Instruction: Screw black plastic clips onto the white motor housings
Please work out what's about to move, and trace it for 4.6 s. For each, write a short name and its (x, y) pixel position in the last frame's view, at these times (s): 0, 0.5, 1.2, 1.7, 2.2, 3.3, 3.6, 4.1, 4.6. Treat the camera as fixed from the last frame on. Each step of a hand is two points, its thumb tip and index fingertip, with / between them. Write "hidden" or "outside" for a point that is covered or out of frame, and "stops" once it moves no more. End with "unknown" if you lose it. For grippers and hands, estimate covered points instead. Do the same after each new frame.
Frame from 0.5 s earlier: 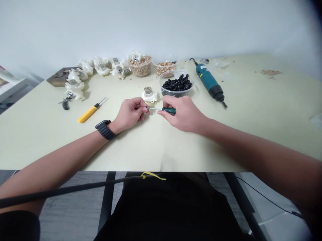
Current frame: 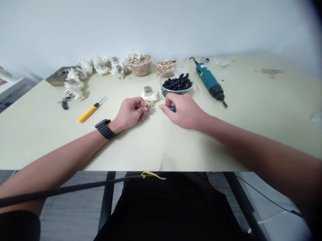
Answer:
small black plastic clip: (148, 107) (148, 107) (149, 108) (148, 107) (148, 105) (156, 109) (157, 109) (155, 111) (154, 111)
left hand: (149, 109)/(146, 111) (150, 109)/(146, 111) (150, 110)/(146, 112) (151, 109)/(145, 111) (154, 105)/(146, 109) (163, 114)/(156, 108) (162, 112)/(157, 113) (157, 110)/(155, 116) (156, 109)/(156, 116)
right hand: (161, 107)/(170, 108) (161, 107)/(167, 105) (161, 106)/(167, 107) (159, 109)/(165, 106) (163, 109)/(168, 105) (160, 109)/(159, 111) stops

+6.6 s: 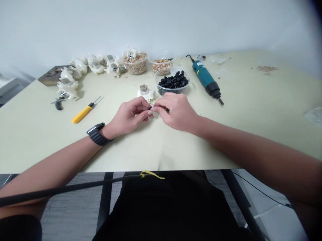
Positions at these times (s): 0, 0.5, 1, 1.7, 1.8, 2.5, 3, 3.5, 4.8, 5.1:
right hand: (154, 107)/(156, 114) (153, 106)/(157, 114) (152, 107)/(158, 117) (151, 101)/(160, 116) (151, 102)/(158, 110) (152, 105)/(159, 111) stops

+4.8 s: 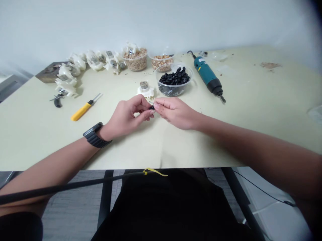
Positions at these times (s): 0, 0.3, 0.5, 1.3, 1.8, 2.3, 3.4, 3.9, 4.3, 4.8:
green-handled screwdriver: hidden hidden hidden hidden hidden hidden (171, 105) (168, 105) (165, 105) (162, 105)
small black plastic clip: (152, 108) (151, 106) (153, 109) (151, 103) (156, 98) (155, 99) (156, 100) (157, 98) (158, 99) (159, 94)
white motor housing: (145, 90) (145, 90) (145, 90) (145, 90) (145, 90) (145, 90) (145, 90) (143, 91) (142, 93) (139, 95)
left hand: (157, 114)/(148, 113) (157, 114)/(147, 112) (158, 114)/(148, 114) (158, 112)/(148, 111) (135, 101)/(139, 81) (139, 101)/(140, 82) (144, 105)/(142, 79) (145, 100)/(145, 82) (147, 104)/(145, 83) (144, 105)/(146, 86)
right hand: (150, 105)/(161, 113) (151, 104)/(159, 113) (151, 103)/(161, 114) (150, 106)/(155, 104) (153, 98)/(160, 98) (153, 99)/(159, 99) (150, 102)/(159, 100) (155, 100)/(161, 98) (158, 102)/(159, 96) (159, 99)/(159, 93)

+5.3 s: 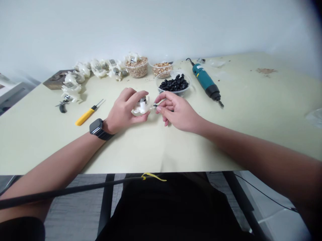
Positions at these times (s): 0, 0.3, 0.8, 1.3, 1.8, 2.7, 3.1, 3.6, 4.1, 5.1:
small black plastic clip: (155, 105) (155, 107) (155, 109) (156, 113) (156, 113) (148, 102) (144, 96) (145, 101) stops
white motor housing: (142, 106) (143, 108) (141, 109) (144, 109) (147, 112) (145, 108) (151, 106) (153, 108) stops
left hand: (148, 113)/(149, 95) (150, 114)/(150, 97) (153, 116)/(145, 101) (151, 117)/(149, 106) (153, 119)/(154, 107) (153, 112)/(147, 103) (150, 105)/(145, 97) (153, 111)/(146, 101) (152, 107)/(144, 102) (152, 108)/(143, 102)
right hand: (158, 108)/(157, 105) (157, 110)/(155, 107) (154, 114)/(155, 109) (156, 117)/(157, 113) (154, 117)/(157, 113) (152, 116)/(149, 103) (147, 115)/(146, 98) (151, 115)/(148, 101) stops

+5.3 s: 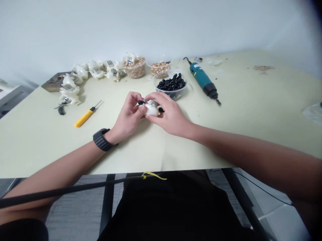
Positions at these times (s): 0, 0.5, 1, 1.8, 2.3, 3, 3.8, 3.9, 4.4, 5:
green-handled screwdriver: (160, 110) (160, 109) (161, 110) (161, 110) (160, 109) (161, 110) (159, 97) (160, 98) (159, 105) (159, 106)
small black plastic clip: (140, 102) (141, 103) (141, 101) (142, 101) (141, 100) (138, 100) (133, 100) (134, 102) (135, 104) (134, 104)
white motor housing: (151, 109) (151, 109) (151, 109) (151, 109) (150, 109) (147, 111) (138, 114) (138, 115) (138, 119) (138, 118)
left hand: (150, 107)/(141, 103) (149, 108)/(142, 103) (150, 108)/(141, 102) (148, 108)/(142, 102) (148, 106)/(141, 101) (144, 105)/(139, 99) (136, 107)/(136, 100) (135, 107)/(136, 101) (136, 110)/(137, 105) (136, 110)/(137, 105)
right hand: (150, 115)/(144, 103) (150, 116)/(144, 103) (149, 116)/(145, 103) (149, 115)/(145, 103) (148, 115)/(144, 101) (148, 117)/(142, 103) (161, 101)/(161, 100) (160, 101)/(161, 102) (160, 109)/(158, 108) (160, 110)/(157, 109)

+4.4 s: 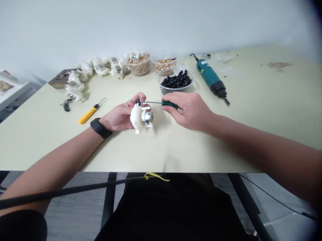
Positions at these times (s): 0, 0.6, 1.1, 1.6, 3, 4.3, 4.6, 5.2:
green-handled screwdriver: (163, 103) (163, 104) (163, 107) (164, 108) (165, 112) (162, 114) (166, 110) (167, 115)
small black plastic clip: (138, 102) (137, 102) (137, 104) (137, 105) (140, 109) (142, 111) (141, 109) (143, 115)
white motor housing: (141, 117) (140, 117) (142, 119) (142, 120) (145, 125) (147, 127) (146, 125) (147, 130)
left hand: (139, 109)/(140, 103) (139, 108)/(140, 103) (142, 113)/(140, 105) (140, 113)/(140, 105) (142, 115)/(142, 110) (144, 118)/(144, 112) (143, 116)/(143, 110) (145, 120)/(145, 115)
right hand: (164, 107)/(161, 107) (164, 109)/(161, 108) (165, 111)/(163, 109) (165, 113)/(165, 109) (161, 120)/(167, 113) (156, 114)/(166, 124) (158, 118)/(168, 114) (157, 120)/(166, 119)

